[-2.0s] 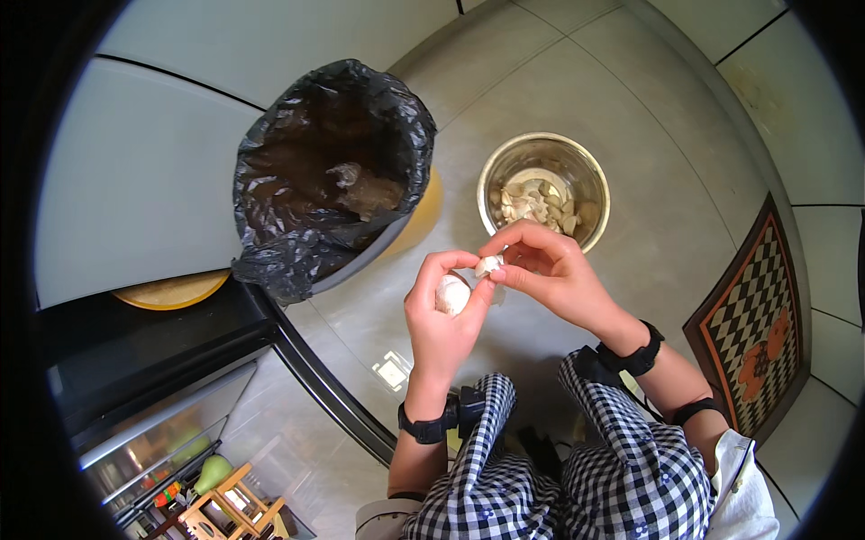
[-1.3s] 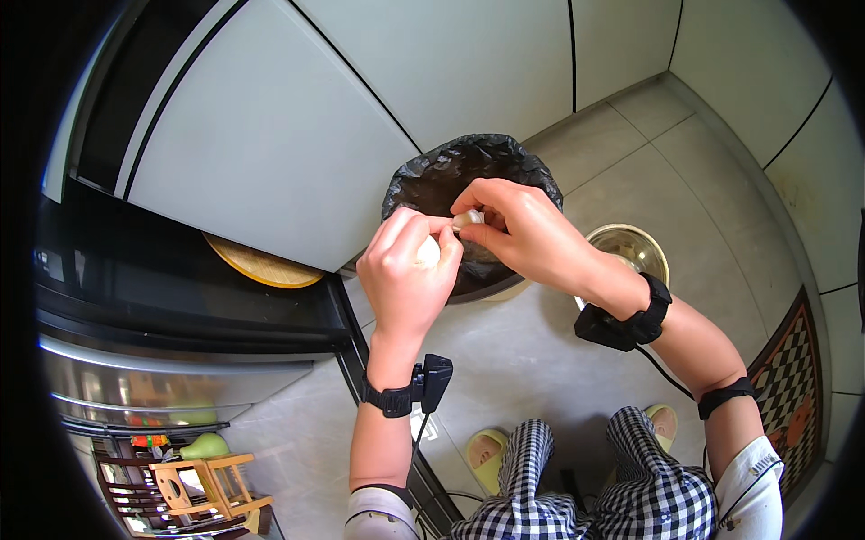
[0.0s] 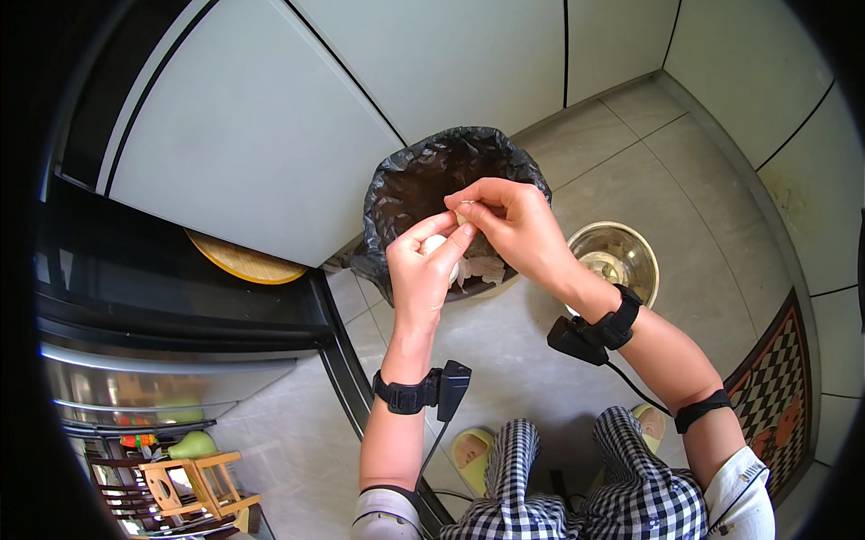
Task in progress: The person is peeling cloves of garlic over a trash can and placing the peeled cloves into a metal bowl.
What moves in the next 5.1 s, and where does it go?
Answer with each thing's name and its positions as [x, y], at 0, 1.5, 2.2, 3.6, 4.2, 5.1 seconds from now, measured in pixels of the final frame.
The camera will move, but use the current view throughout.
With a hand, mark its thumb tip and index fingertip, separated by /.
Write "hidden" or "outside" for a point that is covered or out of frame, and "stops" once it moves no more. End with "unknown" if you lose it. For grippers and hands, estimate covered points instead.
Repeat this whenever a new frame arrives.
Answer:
white garlic bulb: [437, 250] [434, 250] [431, 249] [419, 249] [428, 228] [439, 231]
plump garlic clove: [462, 216] [452, 227] [462, 219] [486, 207] hidden hidden
left hand: [472, 223]/[464, 210] [458, 233]/[444, 219] [457, 233]/[449, 214] [452, 225]/[447, 209] [432, 216]/[431, 193] [451, 240]/[433, 205]
right hand: [466, 201]/[459, 200] [469, 223]/[467, 211] [463, 225]/[466, 215] [489, 192]/[476, 202] [485, 191]/[482, 217] [572, 204]/[559, 191]

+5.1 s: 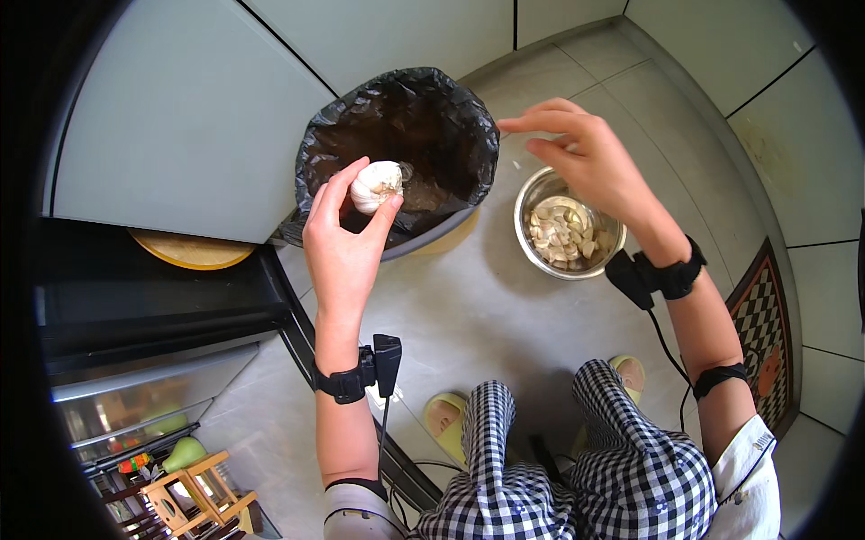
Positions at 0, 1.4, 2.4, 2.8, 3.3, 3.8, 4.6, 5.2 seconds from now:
white garlic bulb: [377, 186] [395, 190] [395, 191] [396, 190] [381, 179] [338, 184] [365, 184] [366, 190]
small garlic clove: hidden hidden hidden hidden [562, 230] [381, 129] [380, 154] [392, 155]
left hand: [391, 195]/[368, 159] [406, 197]/[380, 168] [407, 200]/[380, 171] [409, 202]/[381, 174] [400, 186]/[370, 168] [395, 164]/[379, 141] [378, 157]/[376, 141] [386, 159]/[379, 146]
right hand: [525, 144]/[510, 131] [559, 290]/[553, 285] [566, 251]/[570, 247] [566, 235]/[560, 230] [567, 229]/[565, 215] [371, 130]/[392, 128] [398, 145]/[389, 137] [410, 139]/[401, 134]

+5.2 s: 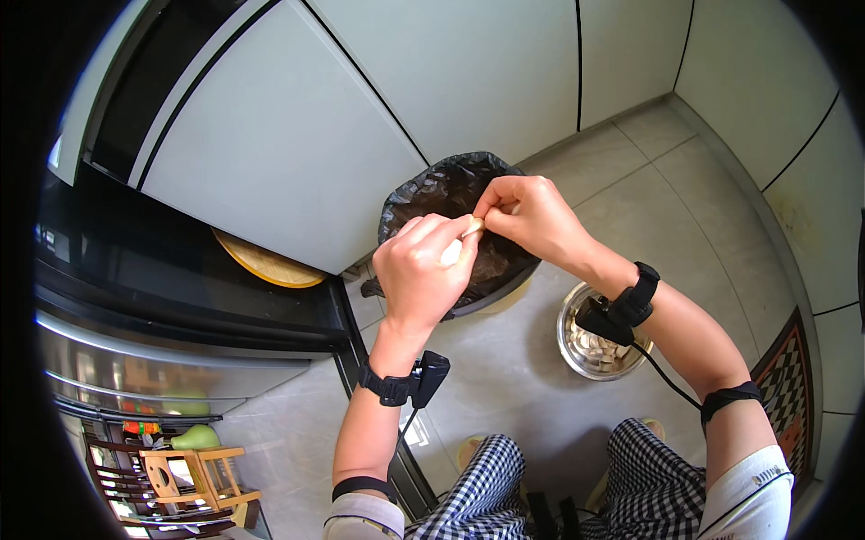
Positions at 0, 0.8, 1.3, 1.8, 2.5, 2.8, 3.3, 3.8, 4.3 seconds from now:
white garlic bulb: [450, 251] [436, 246] [440, 244] stops

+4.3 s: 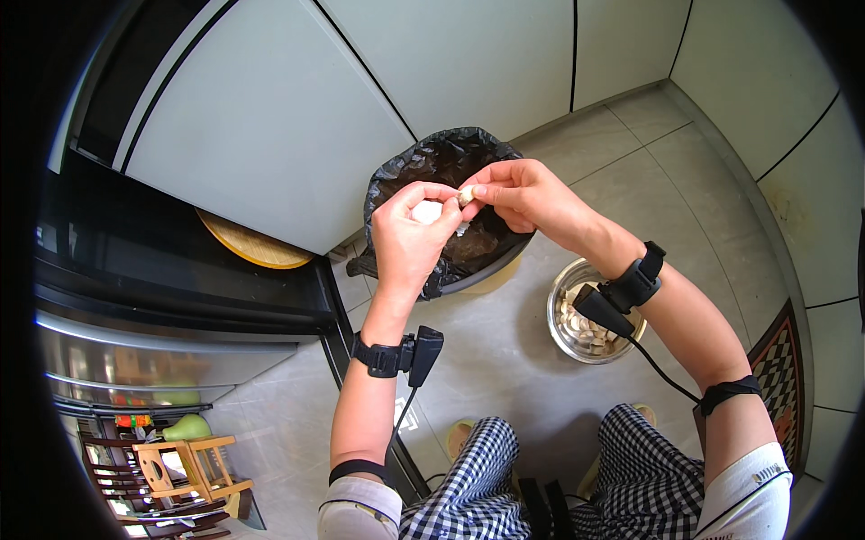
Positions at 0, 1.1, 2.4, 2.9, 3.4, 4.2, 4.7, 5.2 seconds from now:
right hand: [476, 185]/[466, 193] [472, 197]/[468, 189] [483, 181]/[474, 187] [481, 184]/[472, 196] [482, 175]/[473, 187] [487, 177]/[476, 188] [482, 174]/[484, 197] [483, 172]/[474, 200]

